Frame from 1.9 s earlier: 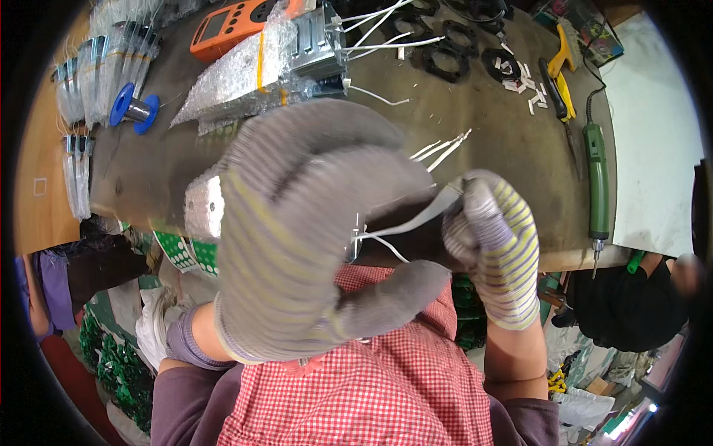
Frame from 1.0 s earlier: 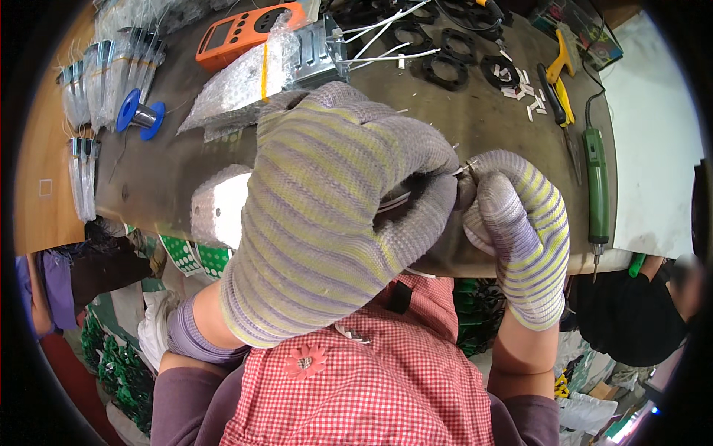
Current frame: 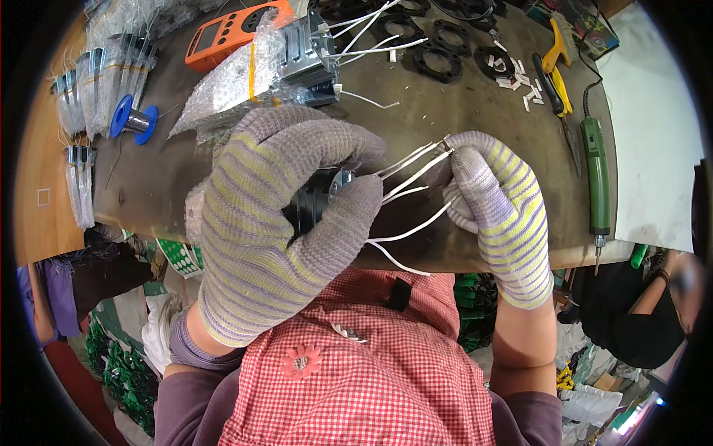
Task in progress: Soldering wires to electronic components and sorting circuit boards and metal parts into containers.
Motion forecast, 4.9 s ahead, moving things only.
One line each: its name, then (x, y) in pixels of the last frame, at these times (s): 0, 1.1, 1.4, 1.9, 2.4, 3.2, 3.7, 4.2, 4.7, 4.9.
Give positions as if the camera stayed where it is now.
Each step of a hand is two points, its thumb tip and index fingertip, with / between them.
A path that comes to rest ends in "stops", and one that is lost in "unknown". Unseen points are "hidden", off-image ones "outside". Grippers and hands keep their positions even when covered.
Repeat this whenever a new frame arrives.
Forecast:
bubble-wrapped bundle of metal parts with white wires: (281, 209) (281, 209) (281, 209) (281, 209) (282, 176) (261, 131) stops
bubble-wrapped bundle of metal parts with white wires: (81, 185) (81, 185) (81, 185) (81, 185) (81, 185) (65, 184) (85, 174) (88, 171) (71, 204) (233, 221)
small yellow-handled snips: (455, 161) (440, 159) (440, 158) (404, 217) (363, 278) (424, 259) (456, 248) (454, 256) (491, 250) (506, 247)
left hand: (356, 188)/(358, 154) (367, 187)/(353, 152) (365, 186)/(355, 153) (284, 268)/(247, 149) (272, 219)/(229, 123) (80, 155)/(59, 167) (98, 188)/(79, 177) (99, 181)/(77, 177) (94, 239)/(68, 212) (238, 277)/(189, 183)
right hand: (458, 154)/(435, 164) (443, 148)/(431, 182) (447, 145)/(431, 172) (474, 238)/(456, 226) (331, 295)/(325, 237) (423, 251)/(419, 207) (430, 245)/(427, 220) (419, 250)/(417, 225) (477, 218)/(462, 198) (520, 213)/(503, 194)

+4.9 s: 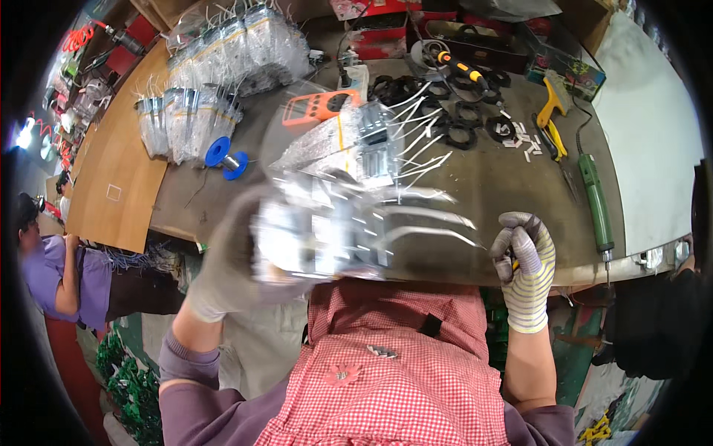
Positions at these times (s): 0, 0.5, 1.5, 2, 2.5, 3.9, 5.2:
bubble-wrapped bundle of metal parts with white wires: (317, 234) (345, 238) stops
small yellow-handled snips: (513, 259) hidden hidden hidden hidden hidden (499, 242)
left hand: (310, 280)/(289, 205) (340, 271)/(342, 206) (435, 268)/(437, 249) (466, 228)/(457, 212) (479, 224)/(454, 221) (437, 268)/(445, 251) (427, 235)/(431, 211)
right hand: (518, 230)/(506, 220) (525, 238)/(519, 235) (486, 233)/(492, 228) (479, 219)/(481, 209) (490, 222)/(489, 211) (516, 239)/(506, 233) (501, 223)/(476, 228)

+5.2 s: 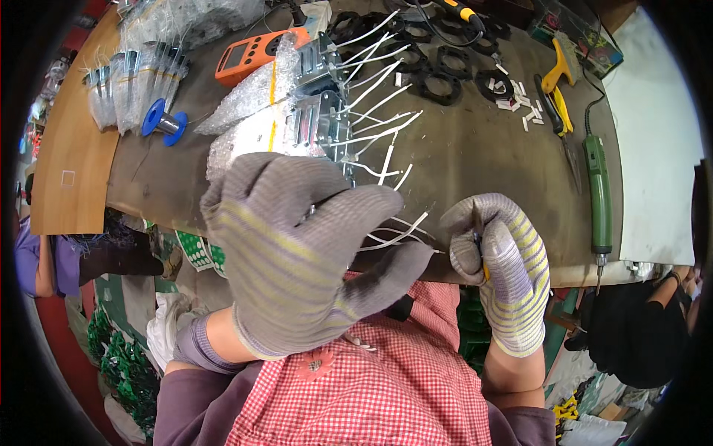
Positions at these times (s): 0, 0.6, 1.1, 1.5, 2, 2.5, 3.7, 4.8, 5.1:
small yellow-handled snips: (482, 245) (460, 234) (479, 195) (447, 189) (455, 190) (450, 169) (445, 183) (444, 231) (457, 226)
left hand: (381, 229)/(385, 202) (397, 237)/(408, 228) (395, 197)/(380, 169) (390, 189)/(389, 174) (397, 198)/(398, 170) (311, 261)/(320, 235) (418, 213)/(404, 196) (404, 260)/(403, 239) (408, 236)/(403, 208)
right hand: (490, 222)/(454, 219) (459, 225)/(444, 224) (482, 182)/(454, 185) (448, 186)/(429, 186) (458, 178)/(436, 182) (419, 178)/(429, 172) (430, 199)/(426, 192) (425, 237)/(432, 215) (441, 229)/(438, 212)

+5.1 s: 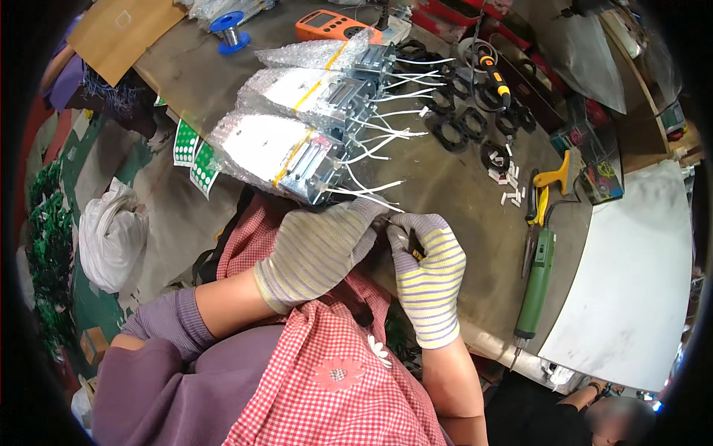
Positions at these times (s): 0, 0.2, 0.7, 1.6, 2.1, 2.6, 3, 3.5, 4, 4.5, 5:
small yellow-handled snips: (410, 242) (411, 242) (414, 239) (454, 265) (409, 260) (438, 257) (412, 264) (460, 263) (425, 288) (391, 271) (396, 271)
left hand: (367, 229)/(376, 204) (371, 231)/(378, 208) (370, 229)/(377, 212) (354, 252)/(365, 232) (359, 241)/(371, 226) (359, 252)/(370, 230) (360, 258)/(368, 233) (361, 250)/(367, 233) (366, 251)/(372, 237) (370, 254)/(375, 240) (370, 261)/(375, 246)
right hand: (396, 238)/(400, 222) (398, 234)/(398, 222) (393, 232)/(399, 223) (426, 244)/(435, 243) (389, 254)/(395, 234) (412, 246)/(418, 240) (391, 259)/(394, 242) (429, 242)/(436, 236) (450, 265)/(427, 260) (398, 261)/(381, 265) (401, 262)/(386, 267)

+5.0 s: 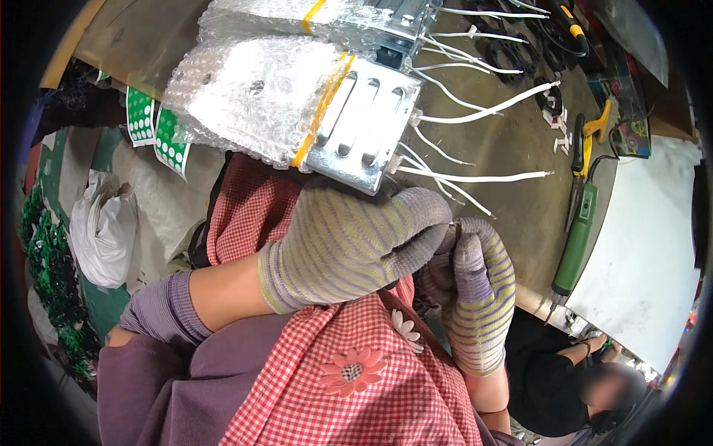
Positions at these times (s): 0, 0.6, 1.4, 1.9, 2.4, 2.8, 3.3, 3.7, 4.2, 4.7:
small yellow-handled snips: (458, 248) (457, 247) (498, 245) (462, 212) (466, 197) (467, 192) (467, 197) (465, 199) (460, 236) (506, 220)
left hand: (424, 236)/(431, 217) (424, 237)/(433, 215) (417, 233)/(434, 210) (387, 278)/(413, 252) (375, 289)/(396, 261) (376, 295)/(401, 264) (371, 303)/(396, 271) (373, 291)/(398, 268) (397, 215)/(443, 170) (397, 221)/(434, 175)
right hand: (468, 239)/(441, 238) (466, 238)/(442, 240) (535, 226)/(484, 212) (467, 197)/(444, 201) (469, 189)/(446, 198) (471, 185)/(445, 197) (473, 188)/(446, 199) (470, 188)/(448, 198) (463, 234)/(458, 225) (453, 219)/(442, 213)

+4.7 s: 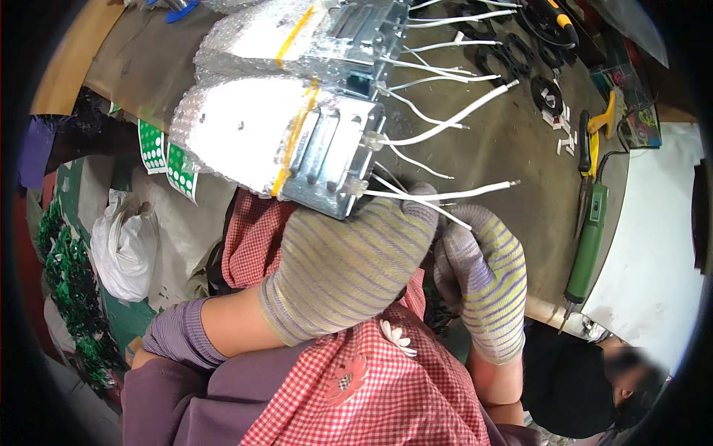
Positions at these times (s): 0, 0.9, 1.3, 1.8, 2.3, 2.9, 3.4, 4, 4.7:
small yellow-handled snips: (508, 228) (569, 201) (569, 202) (555, 187) stops
black and orange soldering iron: (556, 10) (556, 10) (556, 10) (556, 10) (597, 12) (616, 85) (613, 81) (610, 81) (605, 79)
left hand: (395, 234)/(426, 187) (159, 11)/outside outside outside unknown
right hand: (450, 230)/(441, 225) (560, 201)/(573, 183) (560, 200)/(580, 175) (591, 68)/(587, 25) (582, 16)/(588, 2) (665, 124)/(635, 104) (663, 116)/(631, 101) (659, 118)/(629, 100) (656, 118)/(625, 99)

